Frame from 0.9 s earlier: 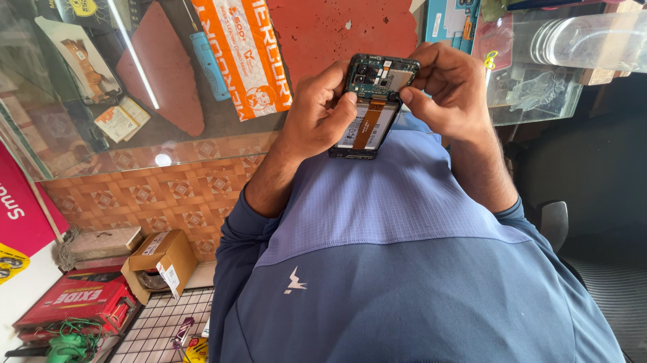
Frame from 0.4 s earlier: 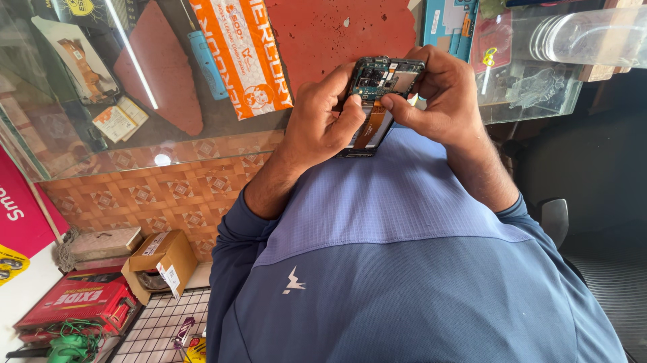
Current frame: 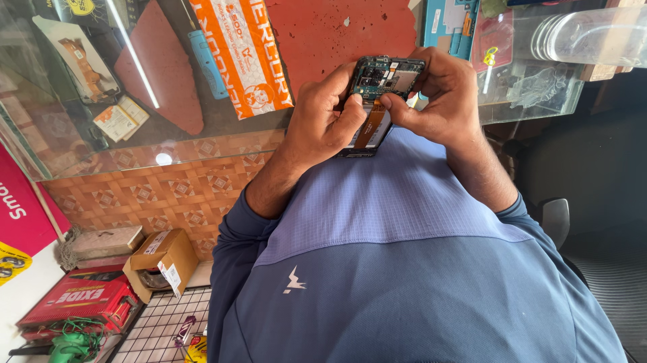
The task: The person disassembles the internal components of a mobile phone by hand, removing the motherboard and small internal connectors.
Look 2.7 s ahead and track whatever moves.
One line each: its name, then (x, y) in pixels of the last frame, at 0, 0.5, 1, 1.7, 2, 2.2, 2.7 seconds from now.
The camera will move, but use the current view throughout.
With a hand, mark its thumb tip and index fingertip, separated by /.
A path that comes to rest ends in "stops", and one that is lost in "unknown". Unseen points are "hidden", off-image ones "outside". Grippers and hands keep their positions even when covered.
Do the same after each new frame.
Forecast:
opened smartphone with exposed circuit board and battery: (376, 107) (359, 88) (343, 73) (360, 87) (362, 100) stops
left hand: (359, 95)/(374, 71) (335, 68)/(350, 60) (308, 56)/(322, 24) (376, 92)/(351, 47) (381, 92)/(356, 59) (383, 95)/(357, 67) (387, 100)/(356, 75)
right hand: (385, 100)/(400, 76) (400, 86)/(394, 60) (387, 111)/(383, 104) (396, 81)/(405, 79) (398, 87)/(404, 77) (396, 96)/(404, 79) (392, 103)/(401, 83)

